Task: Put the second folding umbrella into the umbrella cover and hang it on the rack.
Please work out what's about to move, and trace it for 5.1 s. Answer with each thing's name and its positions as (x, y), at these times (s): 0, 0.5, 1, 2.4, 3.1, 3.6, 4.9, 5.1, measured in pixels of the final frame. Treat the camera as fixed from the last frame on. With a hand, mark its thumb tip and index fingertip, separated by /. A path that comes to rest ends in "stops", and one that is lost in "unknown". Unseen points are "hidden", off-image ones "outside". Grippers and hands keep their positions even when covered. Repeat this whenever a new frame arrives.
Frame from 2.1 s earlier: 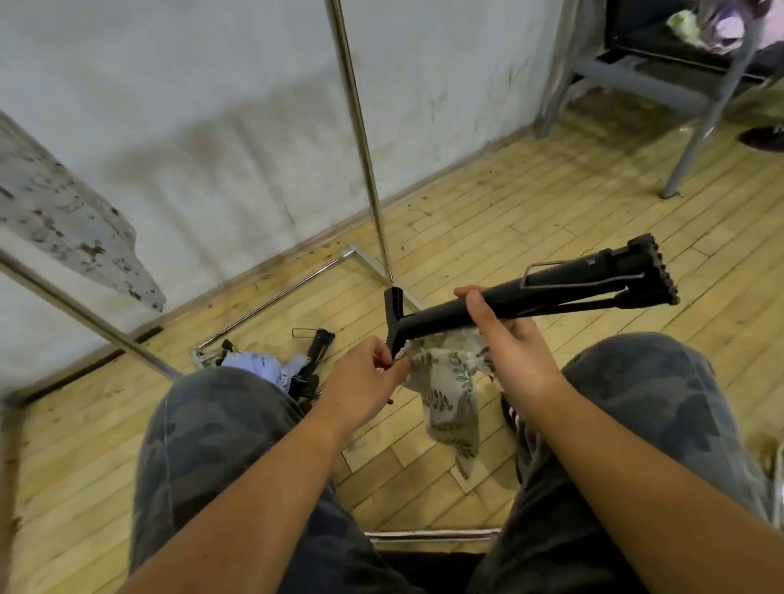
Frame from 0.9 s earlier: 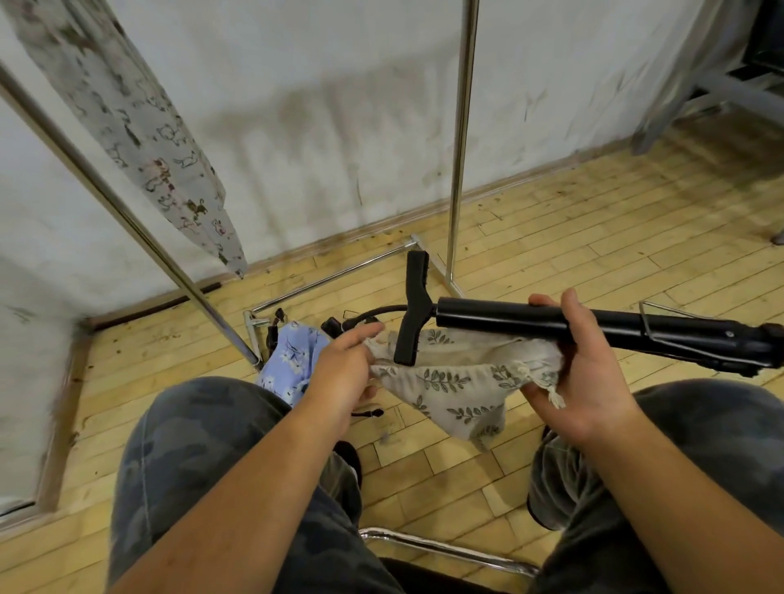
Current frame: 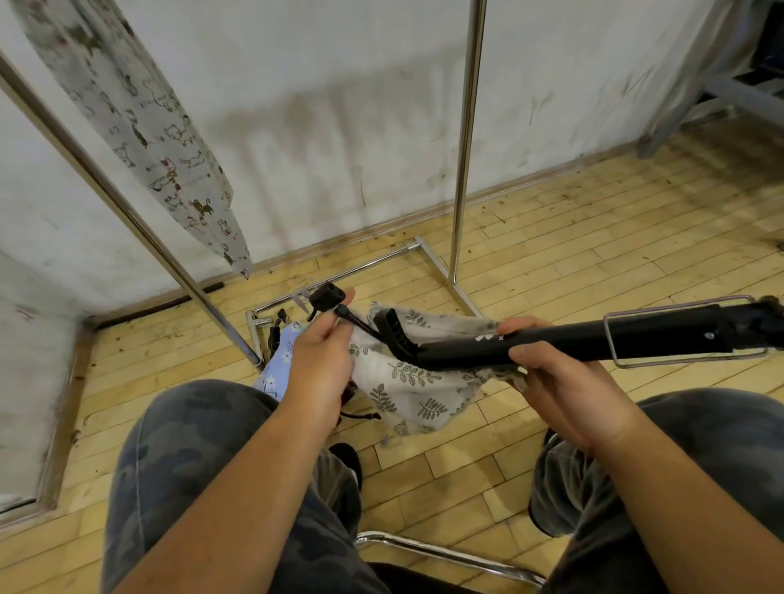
black pump-like folding umbrella: (582, 342) (563, 350) (561, 351) (495, 370) (459, 391) (456, 400) (441, 397) (431, 396)
white leaf-print drawstring cover: (419, 374) (420, 393) (413, 381) (435, 397) (437, 430) (451, 429) (433, 424) (443, 428)
left hand: (346, 324)/(357, 291) (338, 331)/(353, 345) (342, 326)/(356, 317) (421, 378)/(414, 346) (431, 358)/(451, 368) (461, 397)/(454, 370) (438, 388)/(420, 374) (414, 386)/(415, 377)
right hand: (508, 360)/(498, 331) (486, 370)/(477, 356) (482, 376)/(473, 360) (458, 386)/(472, 379) (452, 417)/(454, 409) (487, 394)/(463, 363) (475, 344)/(468, 324) (472, 357)/(477, 344)

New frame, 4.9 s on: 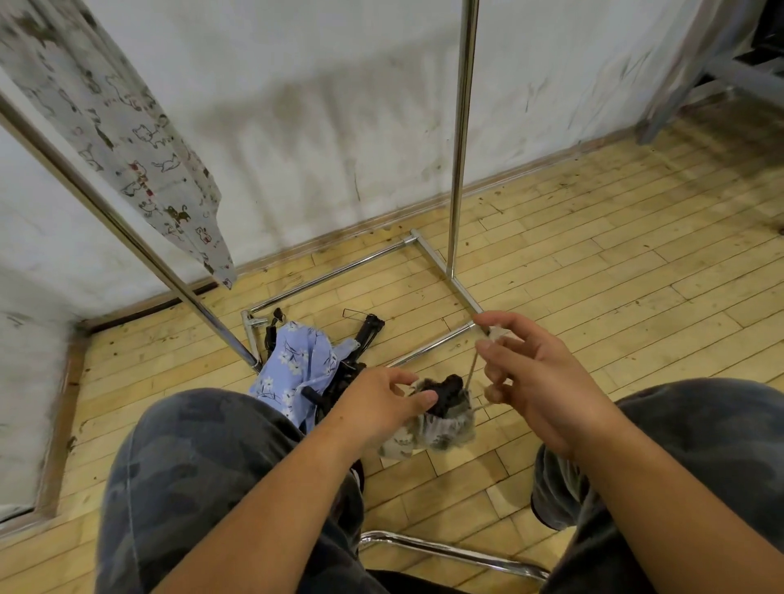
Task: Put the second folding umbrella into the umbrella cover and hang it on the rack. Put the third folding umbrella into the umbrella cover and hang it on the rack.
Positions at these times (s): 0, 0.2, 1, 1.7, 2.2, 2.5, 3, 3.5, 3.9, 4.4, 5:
black pump-like folding umbrella: (442, 399) (432, 398) (451, 410) (420, 441) (358, 347) (294, 250) outside outside outside hidden hidden
white leaf-print drawstring cover: (435, 426) (443, 430) (440, 417) (425, 461) (417, 388) (386, 370) (339, 223) (224, 124) (233, 154) stops
left hand: (439, 391)/(420, 375) (414, 388)/(415, 379) (427, 365)/(429, 384) (447, 383)/(438, 389) (357, 306)/(370, 299) (342, 224)/(359, 218) outside outside outside (292, 289)/(290, 302) (317, 363)/(320, 366)
right hand: (477, 346)/(469, 324) (474, 359)/(479, 344) (444, 390)/(458, 399) (448, 368)/(435, 372) (388, 316)/(380, 288) (356, 297)/(347, 292) outside outside outside (365, 272)/(364, 274) (444, 375)/(443, 375)

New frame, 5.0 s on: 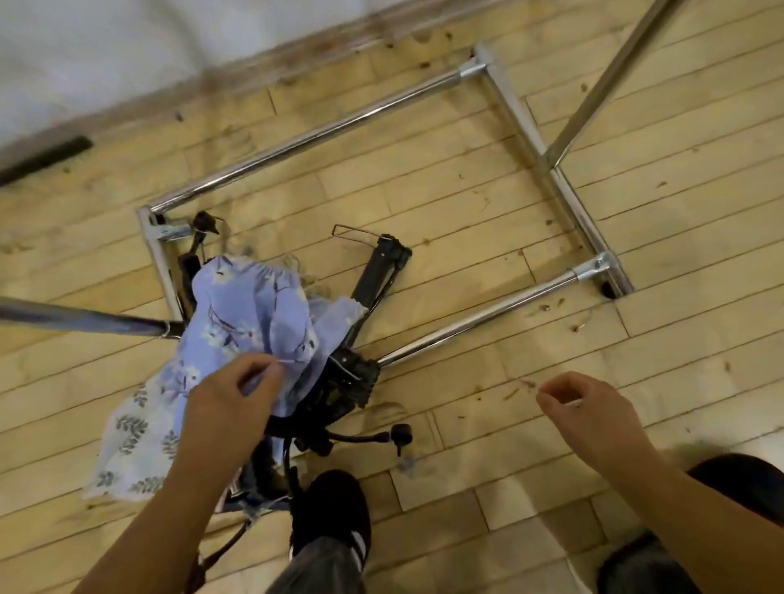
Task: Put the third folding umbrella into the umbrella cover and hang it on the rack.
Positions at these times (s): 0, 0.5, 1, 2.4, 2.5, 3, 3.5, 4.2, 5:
blue floral drawstring cover: (245, 328) (279, 376) (270, 369) (324, 359) (327, 355) (466, 419) hidden hidden hidden
left hand: (280, 367)/(285, 372) (267, 337)/(272, 322) (253, 345)/(206, 313) (300, 312)/(294, 325) (299, 282)/(334, 325) (420, 431)/(530, 367) unknown
right hand: (535, 397)/(535, 398) (536, 394)/(541, 388) (516, 379)/(516, 372) (404, 275)/(393, 291) (398, 275)/(390, 302) (609, 454)/(672, 477) unknown

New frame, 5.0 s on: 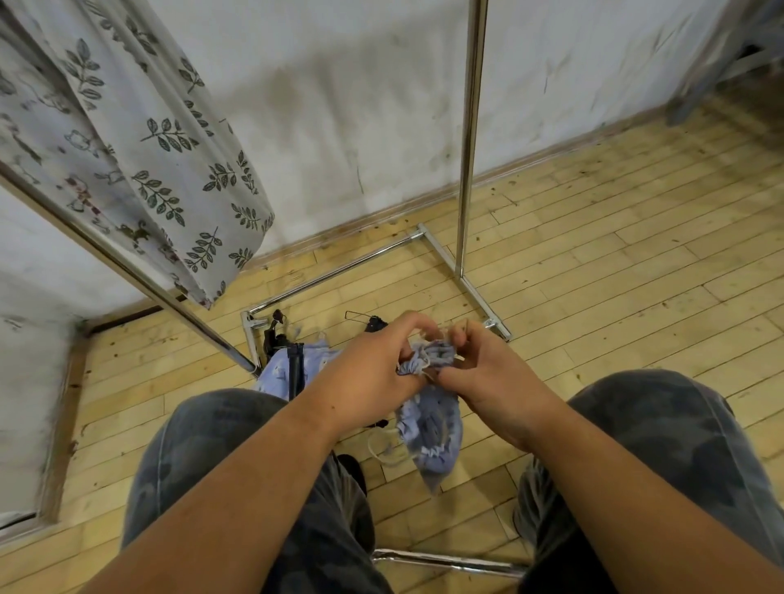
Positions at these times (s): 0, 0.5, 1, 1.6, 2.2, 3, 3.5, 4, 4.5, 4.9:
blue floral drawstring cover: (429, 410) (431, 416) (422, 374) (416, 395) (329, 393) (283, 364) (271, 395) (277, 396) (276, 383) (301, 365)
blue floral drawstring cover: (294, 370) (294, 370) (294, 370) (294, 370) (294, 370) (294, 370) (294, 370) (294, 370) (305, 344) (347, 297)
black pump-like folding umbrella: (354, 382) (354, 382) (354, 382) (354, 382) (354, 382) (354, 382) (354, 382) (350, 370) (349, 344) (404, 294)
left hand: (432, 373)/(443, 334) (429, 364)/(419, 359) (367, 333)/(364, 337) (348, 348)/(383, 346) (299, 339)/(319, 322) (255, 358)/(265, 332) (226, 400)/(237, 383) (239, 405)/(246, 390) (250, 373)/(261, 358) (260, 342)/(276, 326)
right hand: (429, 376)/(449, 354) (440, 387)/(451, 363) (482, 377)/(500, 364) (452, 358)/(483, 352) (336, 329)/(349, 339) (282, 355)/(289, 363) (331, 351)/(326, 354) (345, 378)/(361, 368) (363, 344)/(367, 342) (427, 303)/(436, 295)

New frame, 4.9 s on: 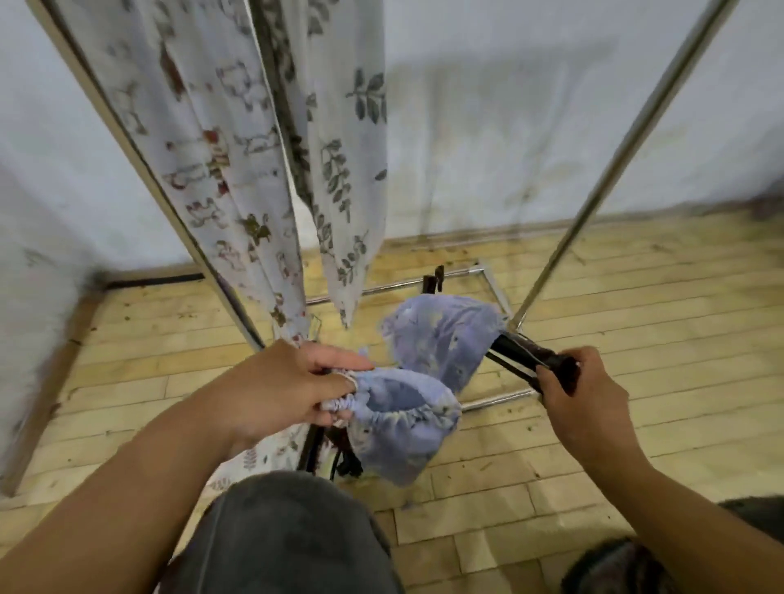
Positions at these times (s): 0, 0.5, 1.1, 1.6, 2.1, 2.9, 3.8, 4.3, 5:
blue floral drawstring cover: (398, 420) (511, 522) (434, 481) (414, 466) (389, 445) (439, 471) (529, 580) (553, 588) (556, 559)
blue floral drawstring cover: (441, 334) outside outside stops
black pump-like folding umbrella: (505, 347) (622, 419) (761, 457) (632, 467) (624, 493) (652, 577) (623, 573) (552, 527) (554, 510)
left hand: (353, 377)/(373, 359) (449, 435)/(471, 416) (392, 416)/(400, 397) (346, 381)/(356, 364) (341, 388)/(368, 348) (465, 458)/(489, 412) (523, 516)/(576, 502) (586, 549)/(549, 471) (603, 564)/(565, 496)
right hand: (538, 367)/(550, 361) (679, 475)/(674, 443) outside outside outside outside/(757, 537) (566, 580)/(583, 581) (578, 545)/(566, 473) (605, 500)/(623, 490)

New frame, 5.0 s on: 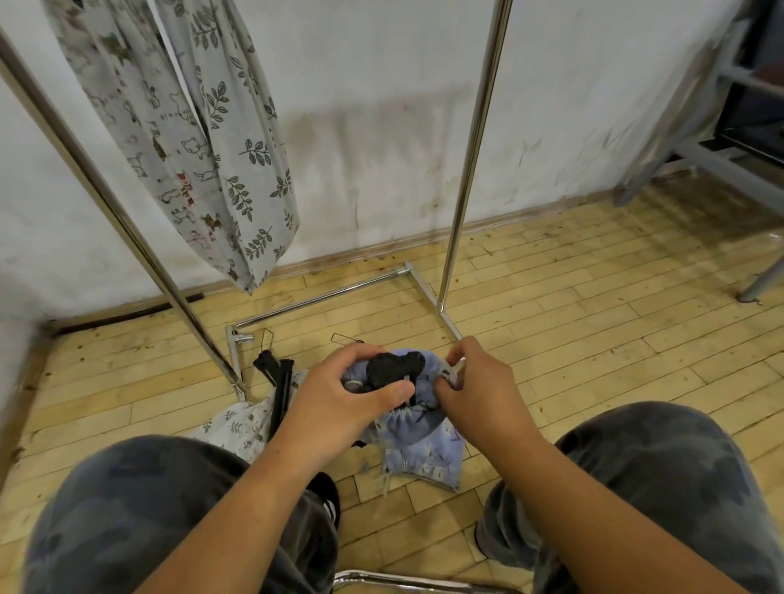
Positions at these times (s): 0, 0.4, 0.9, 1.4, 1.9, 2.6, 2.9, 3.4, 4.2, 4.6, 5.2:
blue floral drawstring cover: (404, 404) (394, 405) (386, 406) (393, 395) (388, 390) (405, 402) (411, 407) (371, 440) (389, 432) (394, 436) (394, 458)
black pump-like folding umbrella: (392, 370) (391, 371) (374, 360) (393, 368) (393, 371) (426, 386) (428, 386) (411, 389) (434, 383) (438, 387) (403, 413)
left hand: (410, 383)/(395, 359) (407, 380)/(388, 360) (394, 362)/(373, 352) (416, 381)/(393, 368) (418, 383)/(402, 360) (382, 387)/(394, 353) (395, 379)/(405, 362) (393, 377)/(407, 362) (390, 371)/(386, 370) (351, 348)/(361, 353) (377, 346)/(367, 382)
right hand: (441, 376)/(450, 368) (437, 375)/(429, 368) (418, 386)/(436, 414) (423, 363)/(411, 369) (416, 354)/(422, 382) (419, 361)/(447, 387) (401, 403)/(421, 345) (380, 396)/(413, 390) (407, 379)/(445, 385) (416, 381)/(449, 385) (410, 405)/(422, 401)

